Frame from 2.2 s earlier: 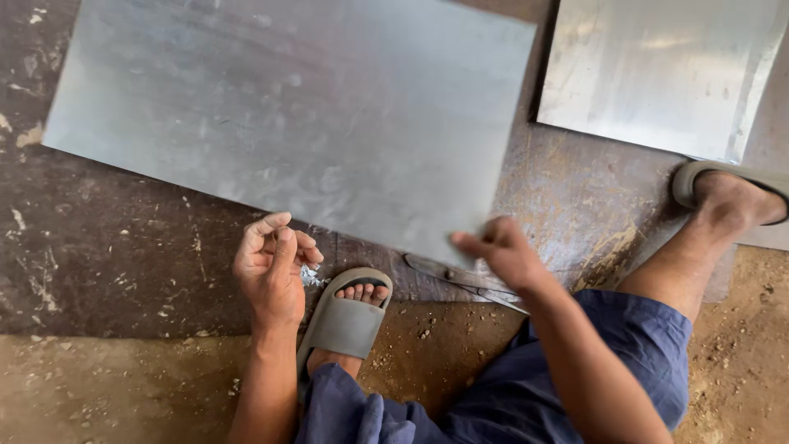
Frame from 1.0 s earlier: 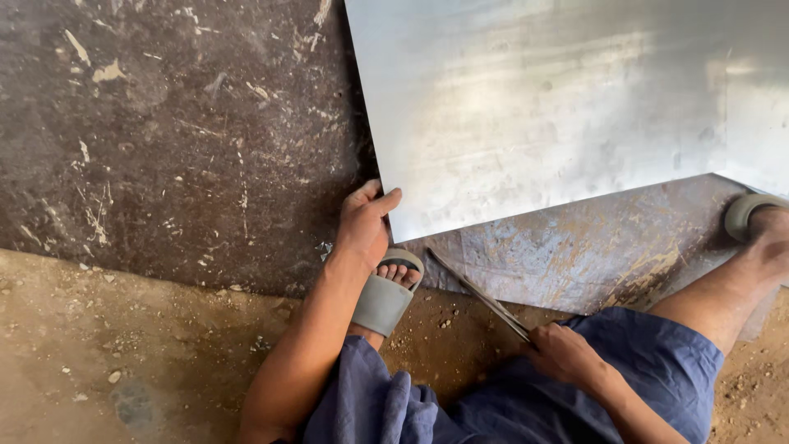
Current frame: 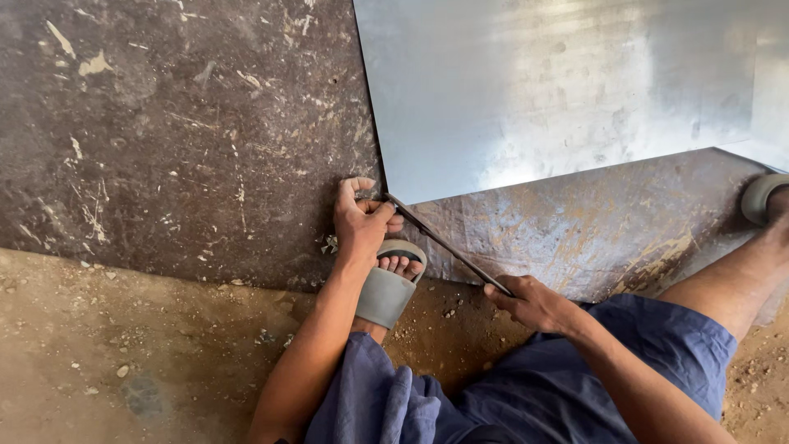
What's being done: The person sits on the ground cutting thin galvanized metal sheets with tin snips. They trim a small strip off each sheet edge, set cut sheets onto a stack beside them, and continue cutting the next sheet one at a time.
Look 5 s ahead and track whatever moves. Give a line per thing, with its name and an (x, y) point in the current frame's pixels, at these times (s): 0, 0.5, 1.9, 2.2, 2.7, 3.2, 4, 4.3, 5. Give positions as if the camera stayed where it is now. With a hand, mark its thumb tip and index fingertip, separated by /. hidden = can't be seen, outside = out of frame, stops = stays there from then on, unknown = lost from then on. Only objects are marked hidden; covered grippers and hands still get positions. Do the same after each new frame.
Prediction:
tin snips: (446, 245) (449, 250) (521, 285) (521, 285) (506, 271) (479, 265) (439, 240) (457, 253) (502, 259)
single galvanized metal sheet: (555, 64) (557, 63) (621, 177) (596, 41) (550, 89) (557, 73) (558, 72) (576, 180) (576, 180)
left hand: (390, 202)/(372, 183) (384, 207)/(364, 187) (424, 172)/(443, 161) (386, 136)/(370, 141) (390, 212)/(391, 206) (384, 196)/(382, 190) (380, 200)/(361, 188) (359, 209)/(339, 195) (363, 243)/(364, 245)
right hand: (485, 288)/(493, 298) (489, 297)/(513, 311) outside (544, 205)/(547, 170) (554, 312)/(573, 309) (516, 316)/(527, 320) (474, 281)/(490, 291) (503, 300)/(516, 310) (527, 321)/(540, 337)

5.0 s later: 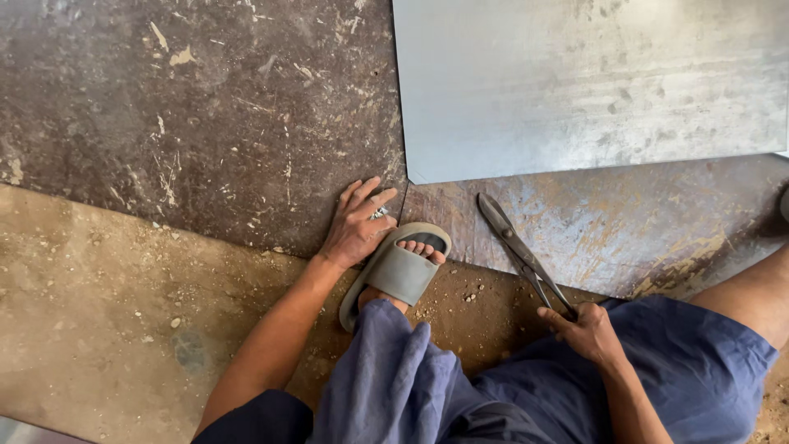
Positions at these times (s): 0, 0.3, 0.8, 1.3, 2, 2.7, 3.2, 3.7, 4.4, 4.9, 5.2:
tin snips: (523, 252) (526, 252) (615, 249) (624, 237) (619, 232) stops
single galvanized metal sheet: (592, 59) (592, 59) (592, 59) (592, 59) (592, 59) (593, 46) (586, 154) (486, 73) (719, 118) outside outside
left hand: (389, 223)/(390, 225) (366, 222)/(365, 204) (361, 244)/(358, 215) (362, 294)/(384, 289) (466, 200)/(471, 168) (449, 196)/(449, 165) (428, 183)/(401, 162) (439, 205)/(425, 149) (473, 187)/(471, 155) (455, 206)/(455, 180) (455, 208)/(454, 182)
right hand: (545, 312)/(558, 331) (547, 310)/(562, 322) (588, 312)/(592, 326) (558, 313)/(564, 302) (648, 263)/(642, 251) (758, 123)/(766, 140) (656, 267)/(639, 273) (530, 270)/(545, 226) (718, 242)/(721, 242) (729, 135)/(729, 145) (765, 112)/(752, 135)

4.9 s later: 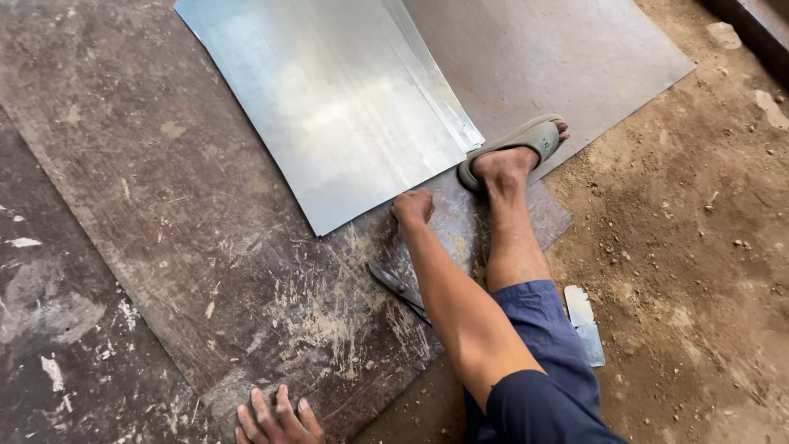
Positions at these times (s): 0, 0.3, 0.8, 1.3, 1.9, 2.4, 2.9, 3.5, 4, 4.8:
bunch of smooth metal sheets: (345, 89) (345, 89) (328, 95) (318, 237) (313, 300) (203, 404) (20, 388) outside stops
bunch of smooth metal sheets: hidden hidden hidden (325, 66) (325, 66) (325, 66) (325, 66) (325, 66) (325, 75) (237, 293)
left hand: (302, 403)/(280, 388) (303, 405)/(281, 389) (303, 403)/(281, 388) (270, 409)/(252, 396) (284, 408)/(273, 386) outside outside (307, 417)/(300, 423) (308, 412)/(301, 420) (265, 434)/(269, 442)
right hand: (394, 191)/(402, 193) (395, 165)/(408, 174) (376, 156)/(387, 167) (347, 341)/(349, 351) (430, 345)/(432, 351) (371, 373)/(396, 364) (233, 321)/(256, 307) (322, 205)/(320, 203) (307, 152)/(321, 158) (390, 371)/(398, 385)

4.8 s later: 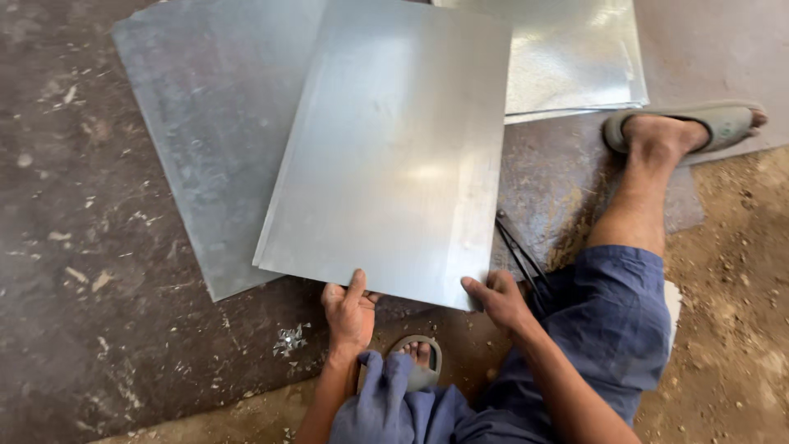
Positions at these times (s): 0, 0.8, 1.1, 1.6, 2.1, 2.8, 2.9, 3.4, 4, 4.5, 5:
bunch of smooth metal sheets: (392, 148) (256, 131) (252, 130) (252, 130) (252, 130) (252, 130) (252, 130) hidden hidden hidden hidden
bunch of spangled galvanized sheets: (570, 49) (570, 49) (570, 49) outside (423, 142) (336, 187) (317, 171) (259, 134) stops
bunch of spangled galvanized sheets: hidden hidden hidden hidden (559, 38) (559, 38) (559, 38) (559, 38) (559, 38) (535, 8) (448, 156)
left hand: (357, 278)/(358, 285) (280, 254)/(292, 265) (386, 282)/(385, 282) (390, 283)/(385, 279) (345, 266)/(349, 272) (297, 320)/(297, 314) (277, 302)/(277, 310) (277, 279)/(282, 294) (365, 286)/(357, 286) (377, 261)/(376, 257) (374, 264)/(377, 261)
right hand: (467, 279)/(467, 295) (391, 173)/(391, 180) (515, 114)/(507, 114) (510, 57)/(521, 67) (427, 269)/(425, 275) (438, 280)/(455, 297) (419, 260)/(439, 278) (440, 176)/(442, 176) (532, 97)/(519, 111) (452, 136)/(453, 151) (485, 250)/(516, 236)

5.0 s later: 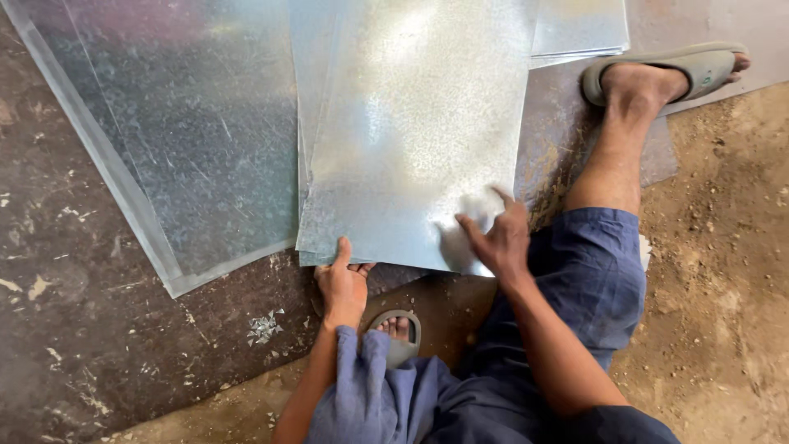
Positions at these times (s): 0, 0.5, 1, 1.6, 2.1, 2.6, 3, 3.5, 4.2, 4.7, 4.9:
bunch of spangled galvanized sheets: (413, 123) (357, 155) (211, 99) (218, 74) stops
bunch of spangled galvanized sheets: (579, 25) (579, 25) (579, 25) (579, 25) (579, 25) outside outside outside (391, 146) (373, 162) (296, 176)
left hand: (345, 240)/(348, 236) (289, 299)/(292, 290) (191, 261)/(196, 262) (358, 258)/(350, 261) (358, 258)/(351, 260) (358, 259)/(351, 259) (359, 260)/(351, 261) (358, 261)/(348, 253) (326, 237)/(336, 244) (293, 278)/(288, 263) (236, 297)/(225, 280)
right hand: (460, 218)/(492, 201) (442, 249)/(460, 258) (337, 162)/(351, 151) (497, 55)/(485, 62) (514, 46)/(491, 80) (510, 26)/(492, 40) (497, 4)/(500, 30) (416, 92)/(408, 100) (501, 229)/(519, 217) (463, 252)/(484, 282) (405, 232)/(438, 253)

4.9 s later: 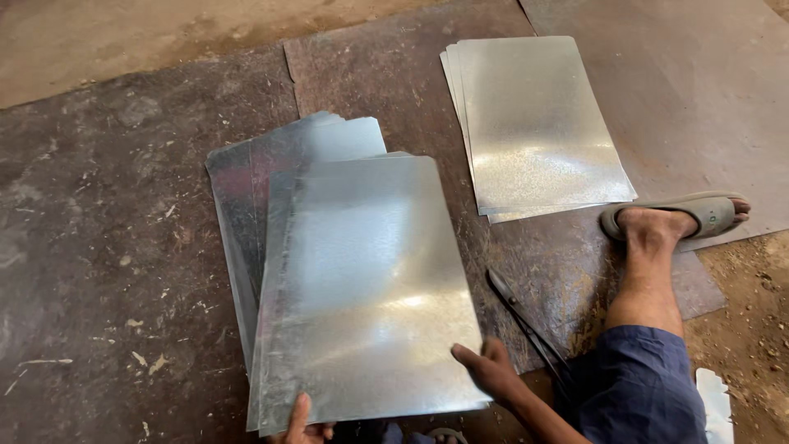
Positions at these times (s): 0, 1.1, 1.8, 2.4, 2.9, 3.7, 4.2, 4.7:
bunch of spangled galvanized sheets: (367, 290) (309, 233) (309, 233) (309, 233) (309, 233) hidden hidden hidden
bunch of spangled galvanized sheets: (539, 123) (539, 123) (521, 130) (463, 246) (402, 269) (309, 233) (347, 259) (347, 259)
left hand: (304, 393)/(296, 379) (402, 356)/(394, 356) (400, 353)/(394, 352) (386, 353)/(385, 344) (341, 381)/(327, 362) (254, 351)/(267, 353) (372, 402)/(379, 399) (393, 407)/(394, 397)
right hand: (454, 347)/(485, 370) (573, 204)/(555, 213) (496, 222)/(504, 239) (527, 333)/(561, 319) (491, 358)/(496, 372) (391, 268)/(412, 276) (719, 386)/(717, 387) outside

